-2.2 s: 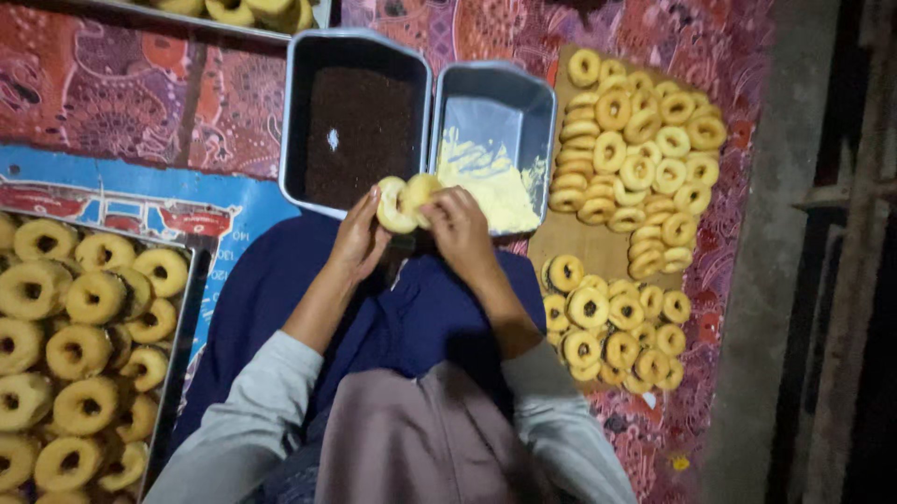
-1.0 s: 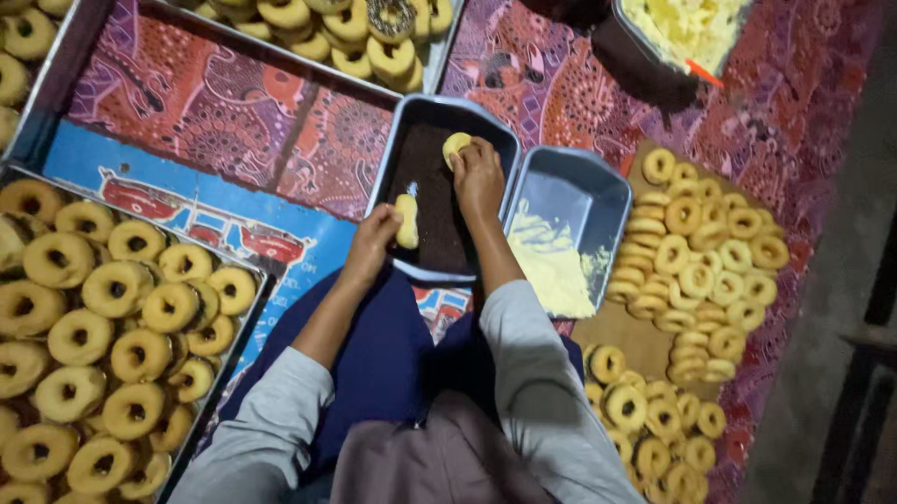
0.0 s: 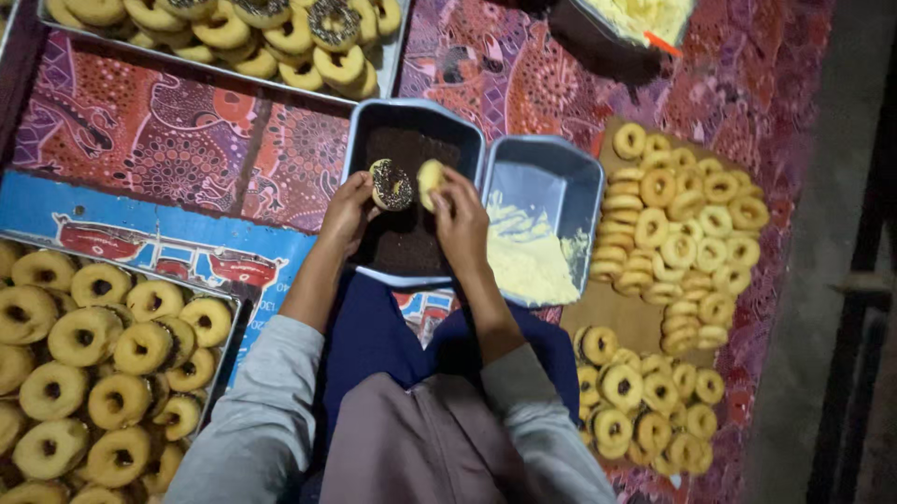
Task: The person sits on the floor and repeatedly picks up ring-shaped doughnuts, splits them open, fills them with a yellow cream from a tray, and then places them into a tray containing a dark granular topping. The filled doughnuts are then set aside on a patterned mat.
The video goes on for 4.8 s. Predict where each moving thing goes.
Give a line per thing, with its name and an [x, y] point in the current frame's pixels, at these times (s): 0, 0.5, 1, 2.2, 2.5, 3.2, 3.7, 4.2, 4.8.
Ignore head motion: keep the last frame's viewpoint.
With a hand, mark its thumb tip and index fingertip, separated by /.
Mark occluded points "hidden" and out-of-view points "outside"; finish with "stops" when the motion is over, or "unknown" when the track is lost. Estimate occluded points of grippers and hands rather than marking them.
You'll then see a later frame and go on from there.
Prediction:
pale ring doughnut: [390, 185] [396, 227] [681, 387] hidden hidden hidden hidden hidden hidden
pale ring doughnut: [430, 183] [410, 216] [712, 393] [737, 462] stops
golden ring doughnut: hidden hidden hidden [656, 301] [530, 287] [430, 251] [452, 254] [458, 255] [452, 270]
golden ring doughnut: hidden hidden hidden [682, 304] [571, 292] [465, 250] [545, 274] [528, 269] [491, 265]
left hand: [374, 182]/[383, 181] [380, 213]/[401, 205] [353, 223]/[346, 207] [454, 243]/[448, 227] [524, 283]/[525, 287] [427, 233]/[430, 243] [432, 235]/[452, 240] [436, 242]/[456, 244] [437, 245]/[458, 245]
right hand: [433, 198]/[437, 196] [429, 213]/[420, 202] [693, 398]/[686, 380] [673, 324]/[696, 305] [577, 316]/[590, 280] [488, 250]/[478, 241] [538, 274]/[547, 273] [520, 267]/[528, 263] [485, 268]/[490, 266]

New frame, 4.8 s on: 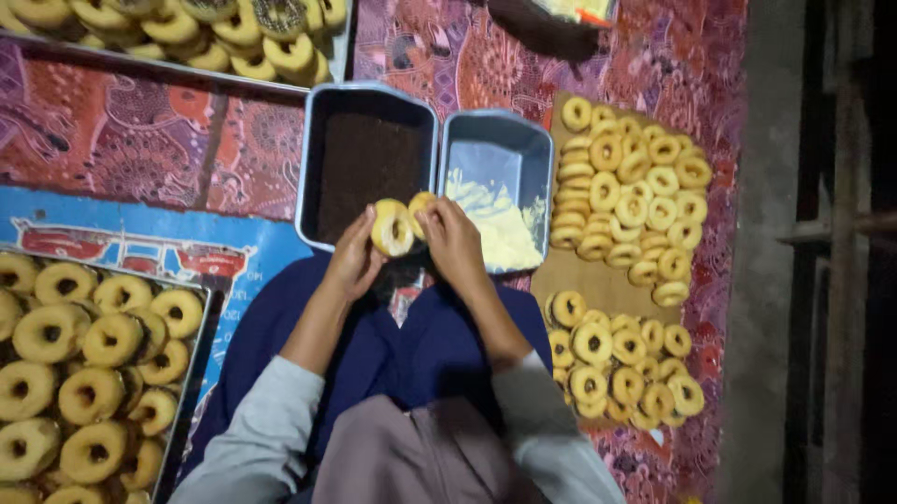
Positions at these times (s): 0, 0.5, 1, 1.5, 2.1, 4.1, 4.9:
golden ring doughnut: [391, 227] [392, 228] [380, 225] [366, 222] [338, 189] [605, 299] hidden
golden ring doughnut: [422, 213] [438, 225] [411, 221] [380, 212] [373, 134] [614, 291] [675, 352]
left hand: [372, 202]/[395, 203] [367, 208]/[392, 212] [361, 204]/[384, 208] [351, 207]/[372, 207] [331, 176]/[336, 190] [324, 214]/[312, 175] [320, 217]/[302, 179]
right hand: [415, 215]/[422, 214] [437, 226]/[441, 220] [409, 217]/[415, 217] [390, 219]/[393, 218] [372, 149]/[379, 145] [631, 301]/[617, 288] [663, 358]/[676, 356]

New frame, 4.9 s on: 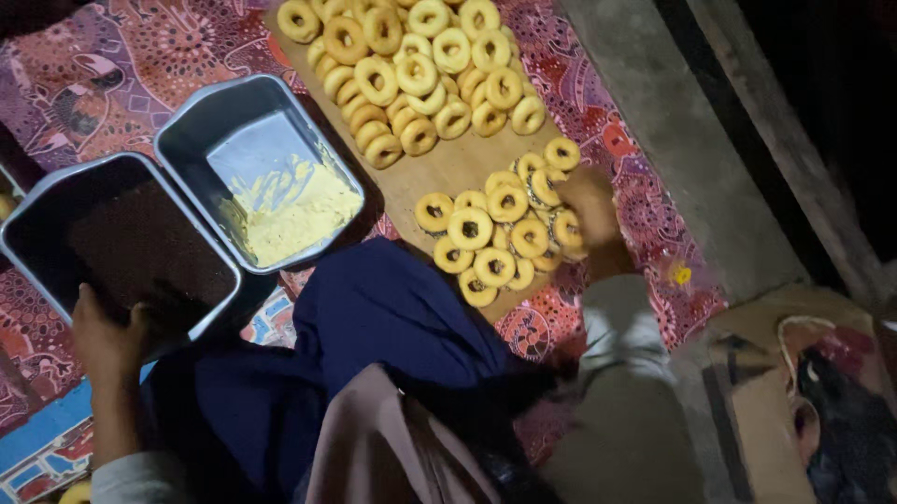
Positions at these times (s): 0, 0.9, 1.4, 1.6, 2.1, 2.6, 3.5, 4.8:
golden ring doughnut: hidden [490, 99] [210, 206] [176, 254] [172, 304] [213, 291] [204, 269] [229, 296]
golden ring doughnut: hidden [501, 83] [224, 194] [159, 261] [193, 281] [249, 263] [187, 250] [204, 280]
left hand: [139, 304]/[84, 288] [117, 274]/[44, 248] [205, 223]/[219, 206] [163, 266]/[178, 256] [158, 318]/[171, 303] [198, 292]/[216, 286] [179, 274]/[197, 252] [199, 285]/[219, 266]
right hand: [556, 181]/[570, 170] [499, 88]/[512, 76] [248, 240]/[239, 214] [194, 282]/[163, 253] [198, 275]/[199, 270] [258, 246]/[250, 249] [200, 263]/[208, 255] [214, 272]/[223, 264]

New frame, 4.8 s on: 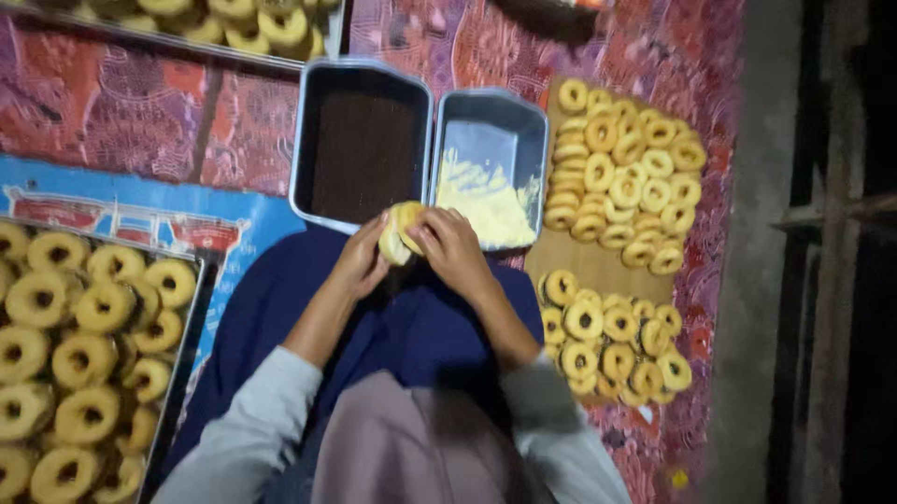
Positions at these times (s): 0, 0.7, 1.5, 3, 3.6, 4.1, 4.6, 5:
golden ring doughnut: [392, 241] [365, 232] [325, 178] [318, 174] [683, 320] hidden hidden hidden
golden ring doughnut: [411, 224] [381, 216] [358, 154] [324, 159] [698, 313] [709, 350] [705, 346] [701, 342]
left hand: [382, 218]/[402, 215] [350, 209]/[372, 208] [329, 177]/[320, 179] [299, 167]/[317, 159] [323, 223]/[304, 183] [315, 226]/[301, 196] stops
right hand: [425, 225]/[430, 223] [384, 215]/[388, 215] [370, 157]/[369, 159] [336, 172]/[350, 153] [697, 322]/[692, 314] [706, 352]/[696, 346] [689, 300]/[695, 288] [662, 265]/[681, 258]

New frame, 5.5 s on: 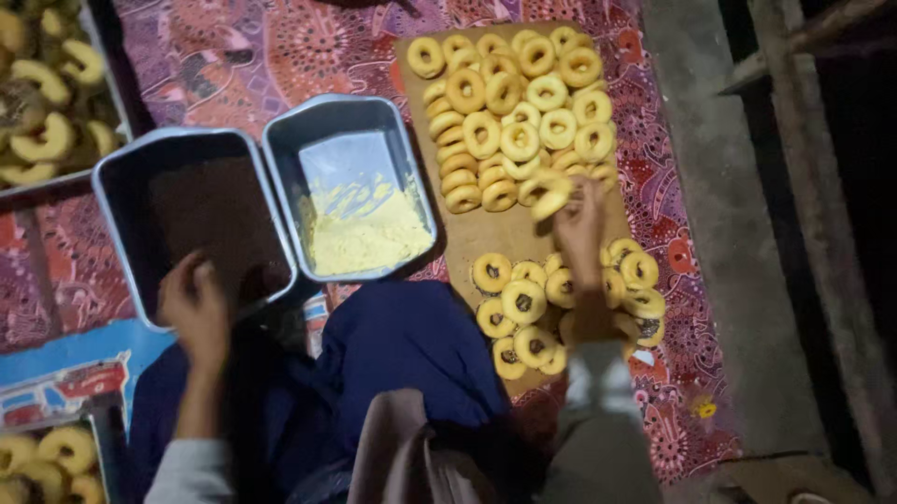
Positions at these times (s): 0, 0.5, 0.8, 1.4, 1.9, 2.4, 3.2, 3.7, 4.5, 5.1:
yellow ring doughnut: [540, 189] [331, 297] [289, 290] [250, 273] [243, 291] [276, 283] [292, 279] [292, 286] [257, 298] [250, 301]
yellow ring doughnut: [552, 199] [340, 297] [325, 295] [228, 277] [236, 291] [377, 211] [299, 245] [261, 274] [262, 296] [240, 317]
left hand: [211, 268]/[200, 257] [324, 291]/[336, 278] [284, 301]/[287, 285] [205, 289]/[217, 280] [233, 294]/[240, 290] [256, 285]/[265, 279] [276, 280]/[292, 266] [275, 279]/[293, 267] [244, 289]/[258, 282] [241, 298]/[250, 294]
right hand: [555, 204]/[567, 184] [377, 305]/[368, 289] [357, 276]/[352, 264] [273, 267]/[264, 254] [270, 286]/[270, 284] [392, 219]/[402, 216] [322, 262]/[333, 253] [293, 280]/[302, 274] [291, 277]/[295, 278] [268, 305]/[277, 301]

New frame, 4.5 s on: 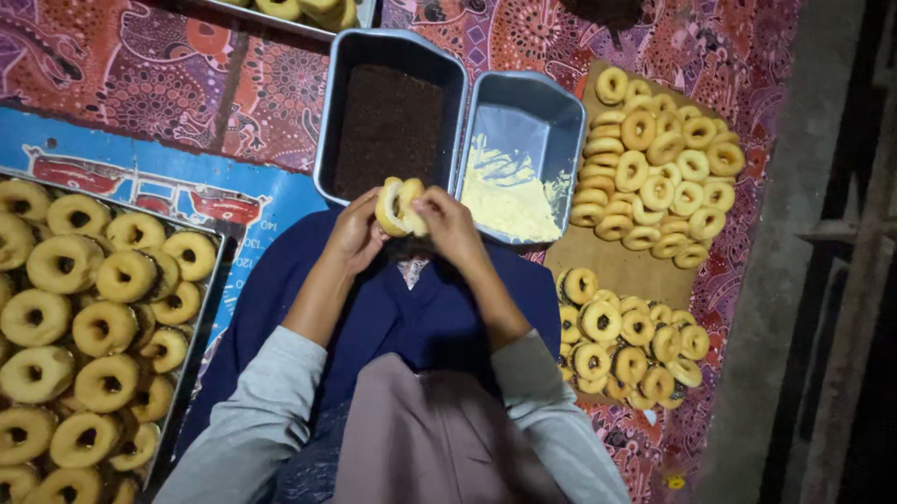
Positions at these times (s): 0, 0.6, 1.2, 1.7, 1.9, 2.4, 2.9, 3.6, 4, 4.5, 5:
yellow ring doughnut: [391, 206] [377, 206] [339, 159] [370, 133] [383, 147] [363, 141] [355, 163] [613, 256] hidden hidden hidden
yellow ring doughnut: [412, 206] [397, 215] [377, 92] [404, 104] [418, 89] [387, 111] [365, 153] [627, 251] [602, 255] [597, 261] hidden
pair of golden doughnuts: hidden hidden hidden hidden hidden hidden hidden hidden [623, 231] [630, 217] [576, 208]
left hand: [384, 193]/[398, 193] [369, 199]/[380, 200] [332, 150]/[335, 158] [381, 139]/[376, 139] [398, 154]/[396, 152] [346, 137]/[357, 134] [343, 152]/[359, 147] [394, 173]/[396, 169] [363, 188]/[363, 182] [363, 170]/[359, 152] [466, 198]/[475, 202]
right hand: [426, 202]/[424, 204] [405, 216]/[410, 217] [382, 111]/[388, 102] [425, 107]/[414, 106] [443, 97]/[434, 99] [397, 133]/[400, 130] [385, 144]/[390, 124] [618, 248]/[613, 237] [595, 256]/[593, 245] [618, 227]/[621, 201] [582, 236]/[605, 217]

